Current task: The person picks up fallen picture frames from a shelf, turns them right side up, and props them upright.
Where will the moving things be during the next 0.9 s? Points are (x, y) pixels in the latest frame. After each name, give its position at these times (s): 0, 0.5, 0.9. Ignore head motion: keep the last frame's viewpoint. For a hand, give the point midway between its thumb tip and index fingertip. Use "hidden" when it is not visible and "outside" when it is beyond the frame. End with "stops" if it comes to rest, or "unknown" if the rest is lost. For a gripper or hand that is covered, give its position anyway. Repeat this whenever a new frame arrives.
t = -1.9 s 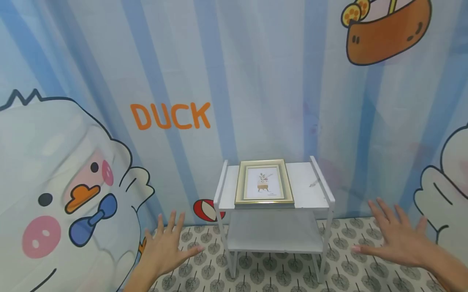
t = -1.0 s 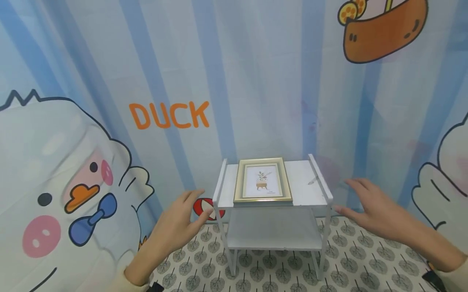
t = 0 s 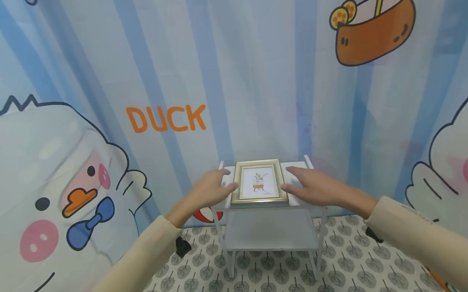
right hand: (279, 175) (265, 172) (269, 175)

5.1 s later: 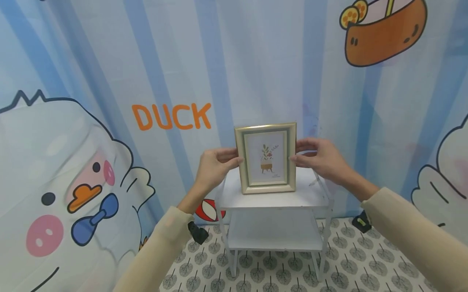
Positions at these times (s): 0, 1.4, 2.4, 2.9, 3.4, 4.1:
left hand: (241, 154) (243, 145) (251, 141) (248, 133) (261, 136) (259, 139)
right hand: (286, 152) (280, 161) (263, 167) (258, 168) (259, 167) (262, 172)

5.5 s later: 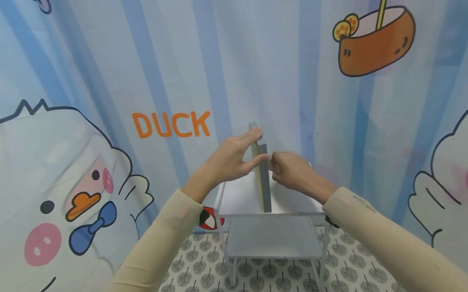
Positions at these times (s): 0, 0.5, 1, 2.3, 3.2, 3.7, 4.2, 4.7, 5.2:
gold picture frame: (262, 168) (268, 169) (272, 170) (277, 170) (276, 168) (275, 167) (274, 167) (272, 166) (266, 165)
left hand: (263, 145) (273, 144) (282, 144) (291, 144) (256, 146) (258, 156) (254, 154) (248, 161) (242, 167)
right hand: (270, 169) (277, 170) (279, 169) (284, 172) (274, 183) (275, 181) (287, 175) (290, 167) (287, 163)

